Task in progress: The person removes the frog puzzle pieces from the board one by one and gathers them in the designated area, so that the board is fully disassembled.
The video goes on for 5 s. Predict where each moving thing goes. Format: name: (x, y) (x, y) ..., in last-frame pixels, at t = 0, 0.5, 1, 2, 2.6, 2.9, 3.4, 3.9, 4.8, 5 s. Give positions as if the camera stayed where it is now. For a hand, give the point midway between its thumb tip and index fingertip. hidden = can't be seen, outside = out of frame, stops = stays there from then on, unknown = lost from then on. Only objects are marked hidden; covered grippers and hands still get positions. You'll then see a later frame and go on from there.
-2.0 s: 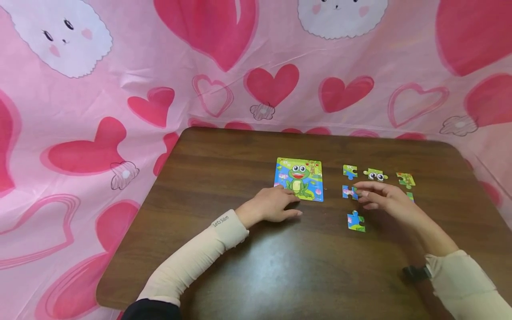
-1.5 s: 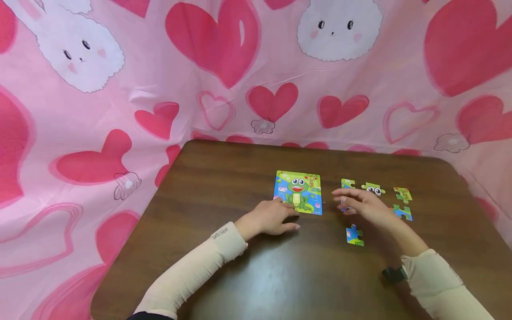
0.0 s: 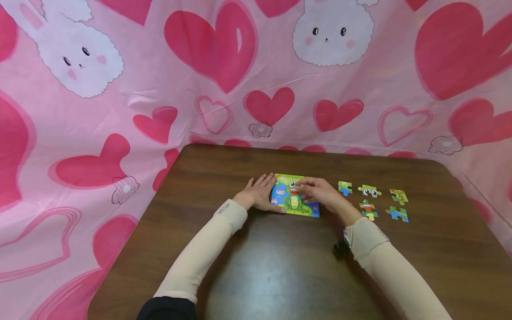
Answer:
green frog belly puzzle piece: (294, 204) (294, 204) (295, 204) (295, 203) (296, 200) (302, 194) (323, 193) (358, 198) (378, 232) (379, 234)
right hand: (298, 187) (294, 193) (295, 195) (297, 196) (300, 192) (307, 185) (328, 182) (364, 189) (384, 222) (383, 224)

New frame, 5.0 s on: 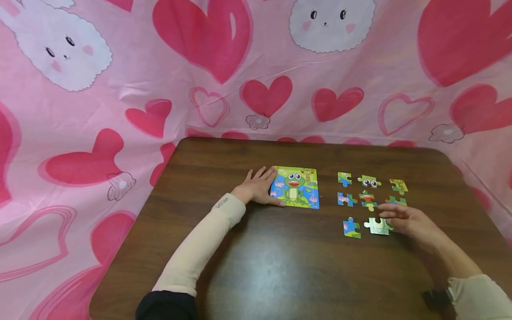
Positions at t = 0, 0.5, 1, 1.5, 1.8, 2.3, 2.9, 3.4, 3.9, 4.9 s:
right hand: (383, 216) (382, 215) (381, 206) (355, 190) (336, 186) (311, 181) (306, 182) (304, 182) (303, 184) (303, 189)

